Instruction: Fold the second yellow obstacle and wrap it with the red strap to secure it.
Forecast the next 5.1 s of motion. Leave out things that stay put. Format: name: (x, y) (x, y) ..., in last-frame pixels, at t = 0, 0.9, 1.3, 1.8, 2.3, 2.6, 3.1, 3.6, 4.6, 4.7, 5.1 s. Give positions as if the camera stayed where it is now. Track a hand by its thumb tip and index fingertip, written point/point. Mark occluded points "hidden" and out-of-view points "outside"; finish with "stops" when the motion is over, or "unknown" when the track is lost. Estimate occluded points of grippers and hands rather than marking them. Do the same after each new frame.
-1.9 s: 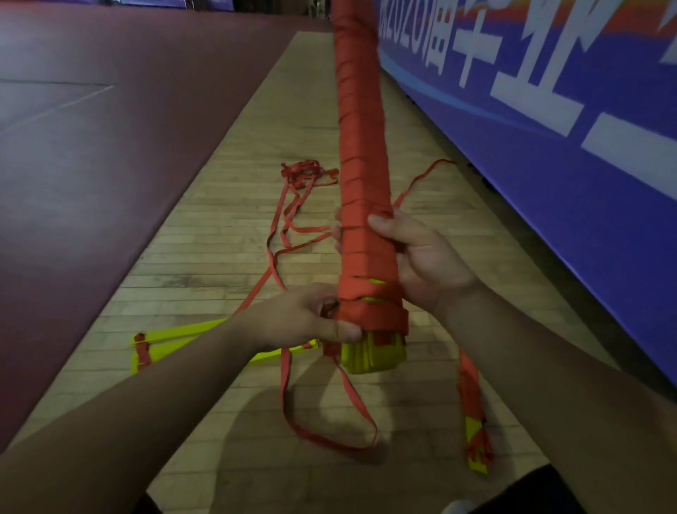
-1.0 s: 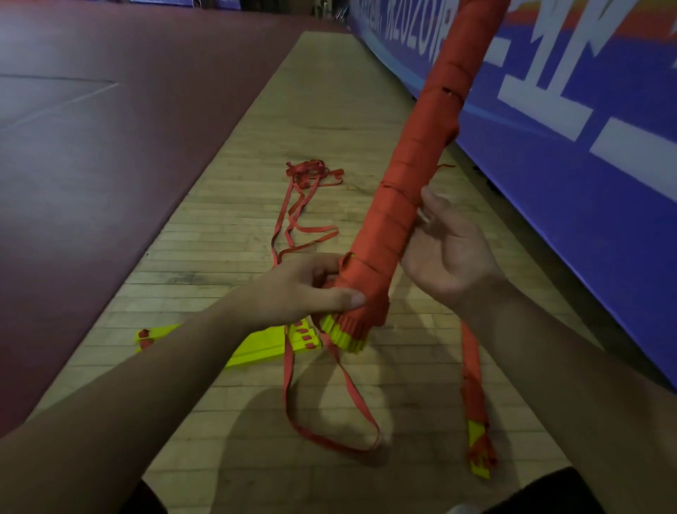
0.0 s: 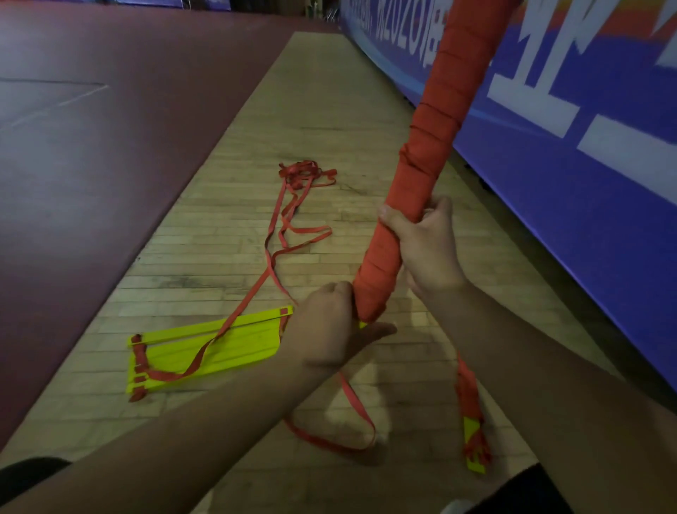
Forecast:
folded yellow agility ladder wrapped in red strap: (423, 164) (383, 181) (408, 181) (401, 181) (397, 179) (394, 181) (392, 185) (389, 199) (373, 227) (370, 211) (367, 219)
left hand: (394, 327)/(353, 307) (343, 360)/(333, 367) (354, 332)/(352, 339) (313, 344)/(320, 335) (338, 329)/(337, 319) (356, 299)/(357, 279) (364, 316)/(346, 297) (337, 311)/(342, 303) (379, 301)/(342, 293) (368, 302)/(336, 294) (340, 342)/(339, 334)
right hand: (381, 208)/(412, 200) (373, 228)/(372, 206) (384, 224)/(407, 203) (384, 223)/(405, 202) (378, 218)/(405, 193) (369, 217)/(404, 195) (358, 205)/(368, 205) (373, 220)/(374, 209) (359, 222)/(388, 212) (367, 213)/(373, 203) (361, 230)/(346, 208)

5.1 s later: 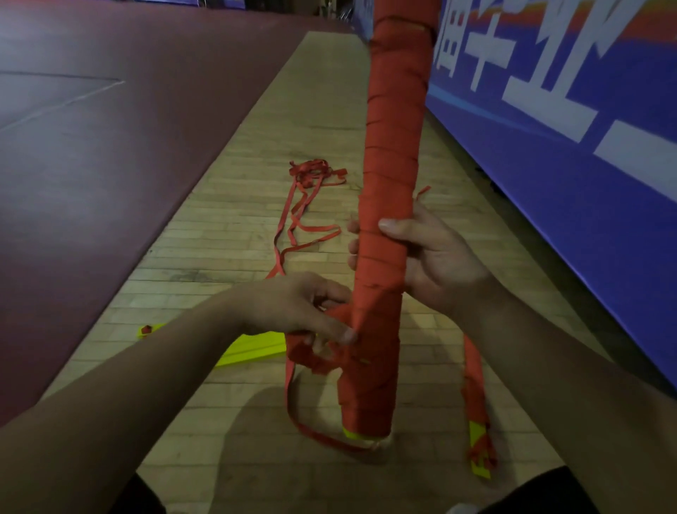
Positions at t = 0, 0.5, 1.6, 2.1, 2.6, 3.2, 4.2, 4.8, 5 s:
folded yellow agility ladder wrapped in red strap: (385, 217) (405, 209) (393, 228) (372, 268) (370, 247) (400, 247) (413, 232) (385, 280) (376, 271)
left hand: (354, 338)/(352, 331) (339, 301)/(333, 311) (382, 318)/(346, 306) (374, 310)/(355, 313) (341, 331)/(336, 328) (295, 300)/(305, 313) (345, 321)/(355, 331) (361, 323)/(342, 334) (383, 322)/(343, 327)
right hand: (379, 228)/(364, 206) (392, 237)/(392, 202) (352, 237)/(371, 240) (387, 223)/(370, 229) (374, 252)/(359, 234) (396, 232)/(397, 222) (399, 225)/(415, 215) (367, 238)/(370, 249) (338, 239)/(354, 263)

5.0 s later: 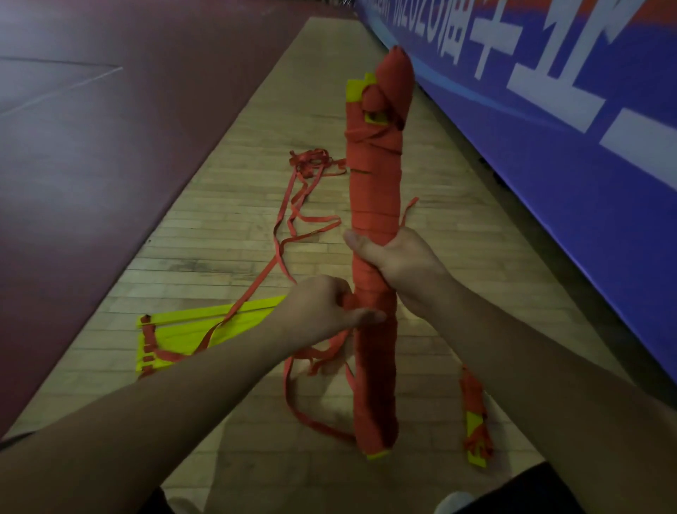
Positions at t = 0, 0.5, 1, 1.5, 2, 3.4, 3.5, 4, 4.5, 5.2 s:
folded yellow agility ladder wrapped in red strap: (374, 260) (380, 276) (346, 231) (335, 211) (329, 236) (327, 222) (317, 233) (316, 247) (323, 244) (345, 227)
left hand: (381, 312)/(340, 317) (387, 300)/(349, 314) (345, 238)/(338, 254) (289, 275)/(287, 282) (313, 226)/(315, 249) (311, 199)/(314, 232) (310, 205)/(307, 242) (295, 215)/(315, 234) (327, 215)/(322, 257) (324, 206)/(327, 245)
right hand: (335, 227)/(352, 252) (381, 231)/(364, 233) (367, 259)/(348, 286) (360, 245)/(361, 258) (331, 265)/(365, 258) (341, 278)/(368, 249) (330, 286)/(354, 259) (325, 259)/(304, 284) (318, 290)/(347, 253) (329, 265)/(363, 249)

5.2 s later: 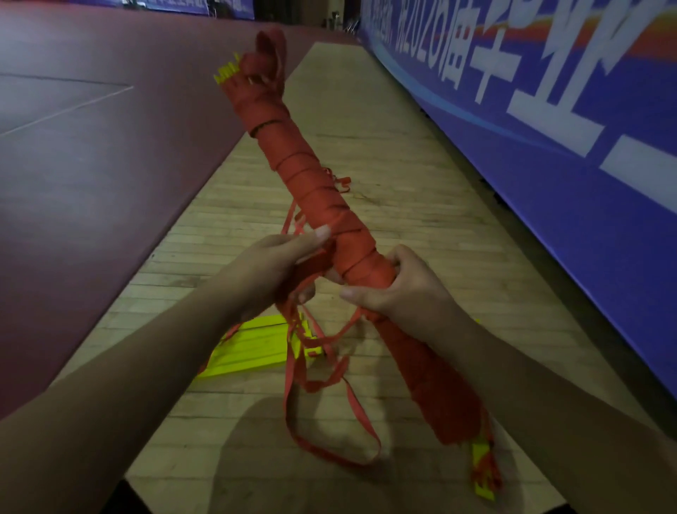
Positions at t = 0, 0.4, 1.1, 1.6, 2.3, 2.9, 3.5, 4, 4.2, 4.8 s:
folded yellow agility ladder wrapped in red strap: (354, 252) (337, 267) (338, 264) (333, 257) (322, 253) (352, 241) (305, 250) (339, 256) (354, 254) (331, 267)
left hand: (334, 232)/(336, 270) (320, 237)/(320, 258) (350, 249)/(339, 280) (312, 250)/(330, 261) (319, 237)/(314, 273) (307, 281)/(293, 288) (311, 239)/(305, 255) (326, 246)/(330, 278) (337, 249)/(333, 281) (330, 254)/(316, 276)
right hand: (338, 290)/(372, 273) (350, 267)/(343, 280) (327, 299)/(357, 275) (335, 288)/(327, 294) (348, 272)/(349, 263) (355, 287)/(366, 276) (330, 282)/(345, 270) (347, 280)/(346, 284) (356, 281)/(371, 283) (335, 281)/(309, 294)

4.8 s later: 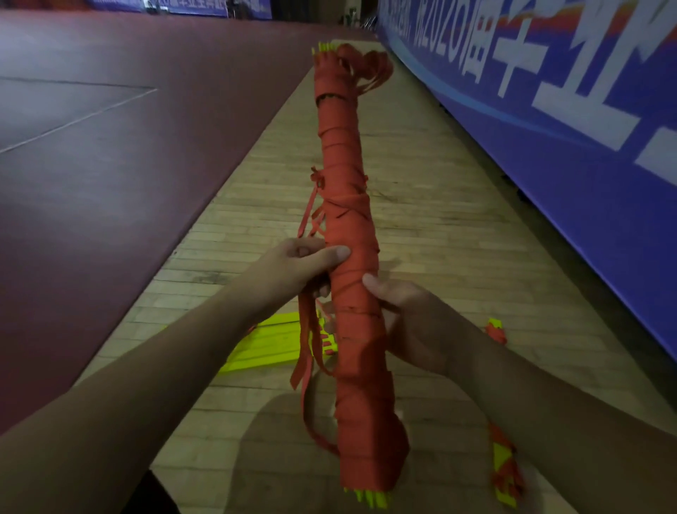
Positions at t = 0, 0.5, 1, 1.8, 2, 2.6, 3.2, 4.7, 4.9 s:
folded yellow agility ladder wrapped in red strap: (353, 265) (363, 265) (351, 258) (357, 291) (351, 284) (362, 286) (356, 285) (368, 307) (363, 308)
left hand: (353, 252)/(338, 274) (347, 229)/(337, 264) (342, 257)/(343, 258) (353, 243)/(332, 271) (333, 240)/(336, 243) (342, 227)/(335, 264) (335, 206)/(340, 247) (366, 250)/(345, 280) (357, 249)/(343, 272)
right hand: (357, 280)/(330, 292) (360, 304)/(380, 287) (356, 277)/(344, 290) (333, 320)/(375, 294) (357, 256)/(343, 276) (341, 299)/(357, 286) (361, 277)/(338, 296) (334, 311)/(369, 304) (351, 279)/(359, 297)

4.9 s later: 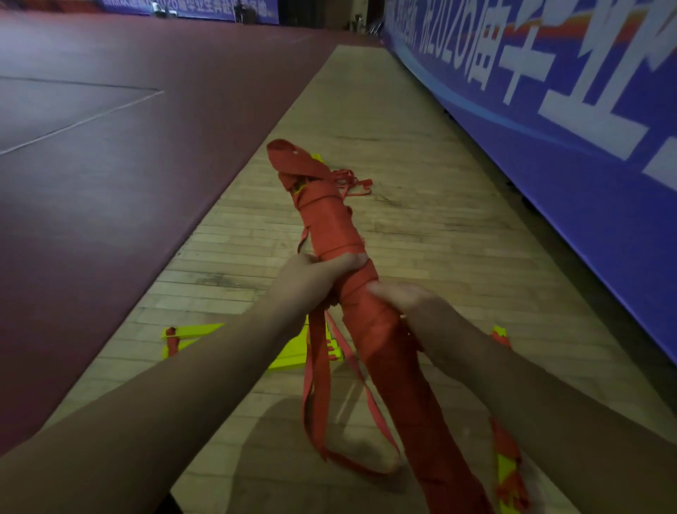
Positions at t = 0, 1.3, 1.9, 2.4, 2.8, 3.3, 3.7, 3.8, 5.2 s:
folded yellow agility ladder wrapped in red strap: (371, 316) (357, 301) (373, 304) (380, 288) (358, 302) (386, 285) (366, 296) (364, 298) (379, 254)
left hand: (366, 256)/(351, 279) (331, 218)/(348, 224) (348, 237)/(347, 261) (340, 228)/(334, 254) (363, 258)/(354, 277) (344, 255)/(343, 270) (368, 259)/(354, 280) (356, 250)/(346, 275) (361, 266)/(357, 255)
right hand: (360, 286)/(366, 304) (368, 277)/(331, 303) (347, 301)/(378, 299) (382, 271)/(366, 289) (349, 301)/(365, 299) (380, 285)/(376, 290) (358, 305)/(367, 285) (378, 280)/(379, 268) (385, 274)/(375, 282)

